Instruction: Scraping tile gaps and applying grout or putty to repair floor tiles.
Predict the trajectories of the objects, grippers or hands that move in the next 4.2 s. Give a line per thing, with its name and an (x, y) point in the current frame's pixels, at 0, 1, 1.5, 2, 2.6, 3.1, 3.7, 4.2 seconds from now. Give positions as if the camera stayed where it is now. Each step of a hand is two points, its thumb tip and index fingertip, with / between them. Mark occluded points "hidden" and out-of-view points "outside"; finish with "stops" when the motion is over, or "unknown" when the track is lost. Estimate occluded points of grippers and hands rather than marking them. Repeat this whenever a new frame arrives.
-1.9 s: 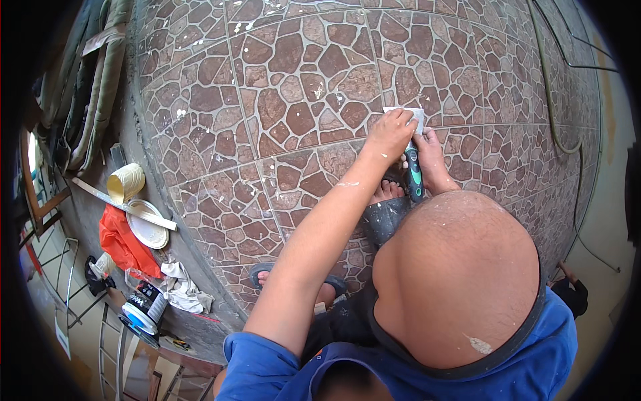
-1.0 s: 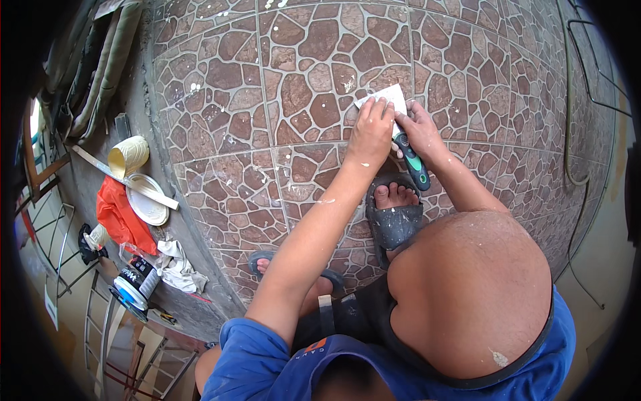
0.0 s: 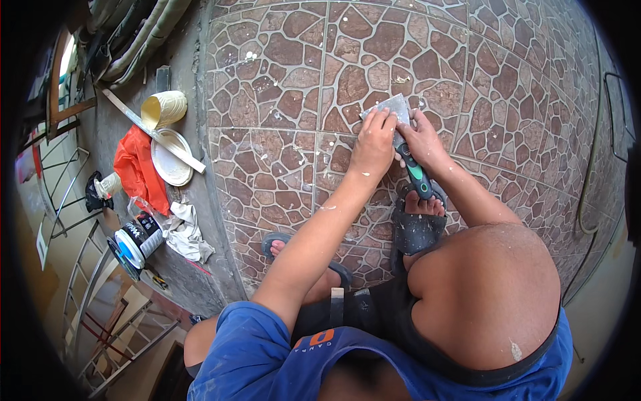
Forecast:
putty knife with green and black handle: (401, 143) (394, 135) (386, 151) (372, 211) (362, 185) (359, 182) (362, 190) (358, 200)
left hand: (384, 138)/(394, 113) (382, 125)/(382, 107) (377, 140)/(373, 126) (356, 200)/(352, 182) (344, 179)/(341, 161) (339, 179)/(337, 158) (343, 185)/(339, 167) (338, 194)/(334, 179)
right hand: (398, 122)/(401, 121) (387, 110)/(389, 111) (380, 127)/(383, 125) (360, 191)/(367, 180) (353, 170)/(355, 158) (349, 167)/(351, 156) (350, 177)/(352, 171) (349, 183)/(348, 171)

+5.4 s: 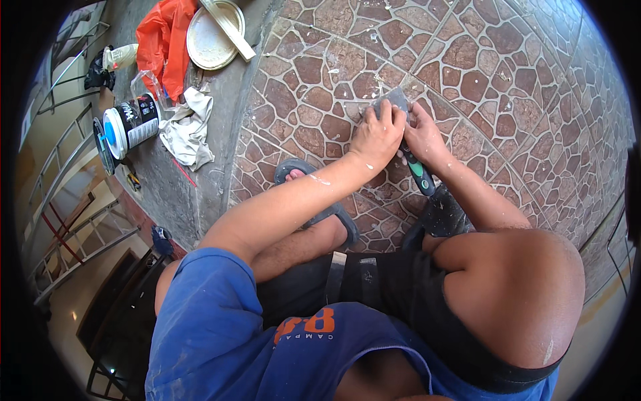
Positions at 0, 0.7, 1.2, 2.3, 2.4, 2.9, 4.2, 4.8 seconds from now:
putty knife with green and black handle: (404, 143) (403, 131) (455, 154) (373, 165) (382, 169) (355, 154) (367, 149) (369, 148)
left hand: (389, 124)/(392, 108) (388, 115)/(388, 103) (429, 150)/(420, 132) (353, 164)/(347, 141) (359, 167)/(353, 145) (339, 154)/(333, 131) (351, 144)/(344, 119) (353, 142)/(345, 118)
right hand: (398, 118)/(401, 112) (398, 108)/(401, 100) (436, 137)/(438, 123) (360, 149)/(363, 135) (363, 154)/(367, 139) (342, 140)/(349, 128) (356, 131)/(366, 120) (357, 129)/(366, 116)

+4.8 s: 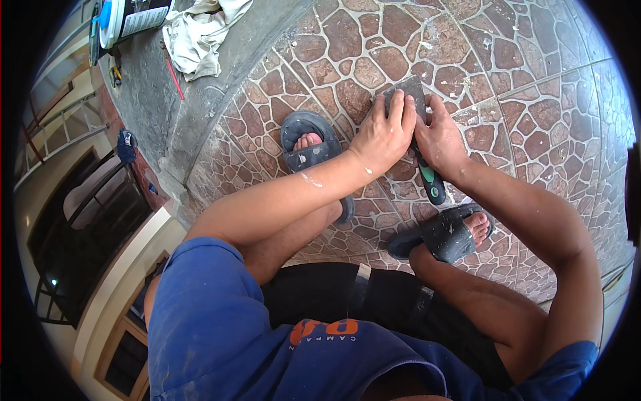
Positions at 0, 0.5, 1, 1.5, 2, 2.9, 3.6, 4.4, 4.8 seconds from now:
putty knife with green and black handle: (416, 141) (415, 137) (428, 158) (432, 138) (428, 126) (426, 100) (425, 96) (464, 88) (485, 81)
left hand: (401, 125)/(407, 98) (400, 124)/(406, 96) (416, 137)/(427, 110) (422, 118)/(437, 93) (413, 113)/(420, 89) (415, 80)/(429, 59) (410, 70)/(431, 52) (466, 65)/(480, 51) (482, 53)/(500, 42)
right hand: (413, 115)/(425, 106) (414, 112)/(424, 101) (429, 127)/(440, 119) (435, 111)/(442, 108) (426, 105)/(432, 96) (431, 75)/(432, 71) (429, 65)/(430, 58) (475, 65)/(477, 68) (497, 54)/(496, 55)

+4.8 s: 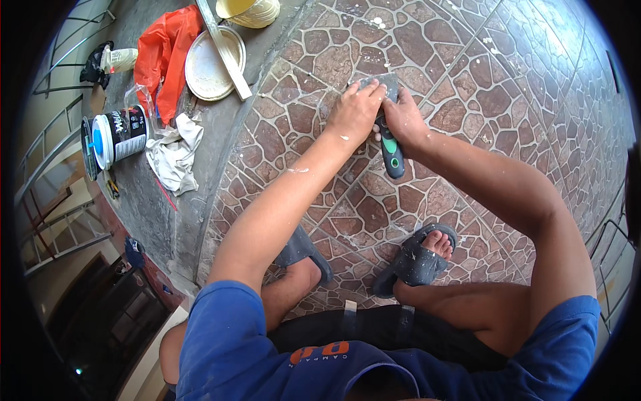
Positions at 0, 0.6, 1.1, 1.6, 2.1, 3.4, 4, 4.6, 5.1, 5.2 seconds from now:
putty knife with green and black handle: (383, 123) (385, 110) (394, 114) (404, 108) (432, 71) (451, 83) (399, 85) (403, 80) (406, 67) (411, 73)
left hand: (371, 102)/(382, 83) (371, 92)/(376, 81) (374, 98)/(379, 93) (381, 98)/(382, 88) (311, 86)/(311, 84) (286, 136)/(283, 133) (374, 82)/(382, 54) (390, 73)/(388, 51) (392, 62)/(386, 43) (394, 62)/(387, 44)
right hand: (380, 97)/(384, 96) (378, 84)/(378, 87) (381, 91)/(381, 95) (391, 90)/(388, 88) (414, 60)/(420, 54) (436, 75)/(441, 28) (391, 65)/(399, 63) (396, 58)/(400, 60) (394, 50)/(395, 56) (397, 52)/(400, 57)

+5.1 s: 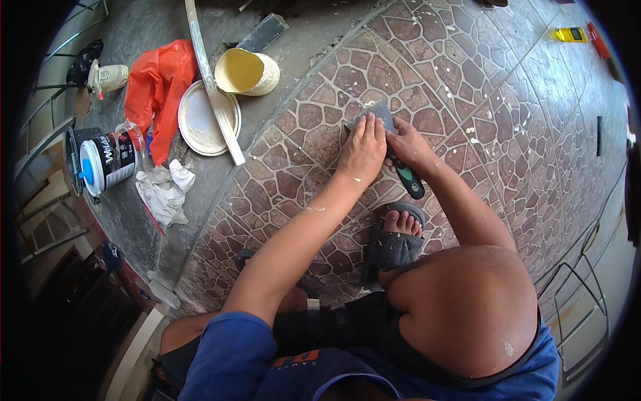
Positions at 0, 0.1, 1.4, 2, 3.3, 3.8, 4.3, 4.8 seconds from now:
putty knife with green and black handle: (390, 151) (393, 157) (388, 146) (385, 155) (402, 154) (386, 147) (384, 147) (378, 133)
left hand: (378, 145)/(376, 124) (379, 145)/(377, 125) (381, 145)/(373, 120) (369, 147)/(366, 122) (386, 157)/(380, 144) (373, 151)/(368, 131) (369, 149)/(366, 124) (358, 131)/(359, 106)
right hand: (382, 135)/(382, 134) (384, 137)/(386, 136) (380, 129)/(382, 135) (374, 132)/(378, 132) (386, 141)/(386, 145) (376, 136)/(376, 140) (372, 133)/(373, 135) (363, 113)/(367, 115)

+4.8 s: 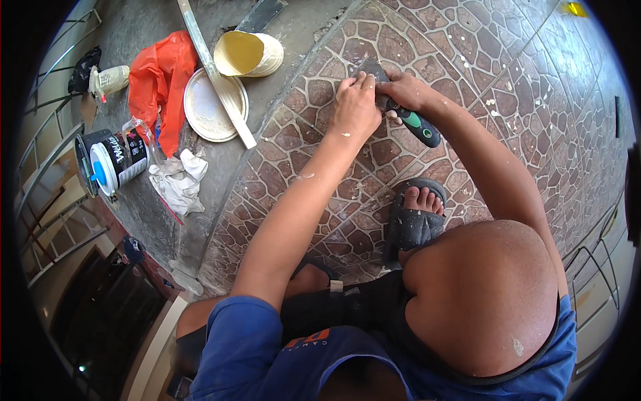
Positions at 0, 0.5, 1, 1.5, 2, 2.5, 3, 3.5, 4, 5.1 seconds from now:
putty knife with green and black handle: (390, 103) (390, 99) (404, 107) (397, 111) (388, 105) (392, 124) (383, 148) (374, 148) (395, 131) (406, 130)
left hand: (368, 102)/(367, 76) (370, 97)/(372, 72) (383, 96)/(394, 72) (372, 103)/(378, 75) (365, 98)/(367, 70) (374, 120)/(373, 93) (369, 146)/(358, 118) (360, 142)/(358, 116) (377, 134)/(377, 108) (391, 116)/(407, 96)
right hand: (372, 83)/(377, 85) (373, 80)/(375, 84) (393, 79)/(392, 82) (379, 83)/(380, 89) (368, 80)/(373, 86) (378, 101)/(381, 103) (365, 123)/(375, 125) (363, 127)/(362, 128) (380, 113)/(376, 119) (405, 106)/(400, 108)

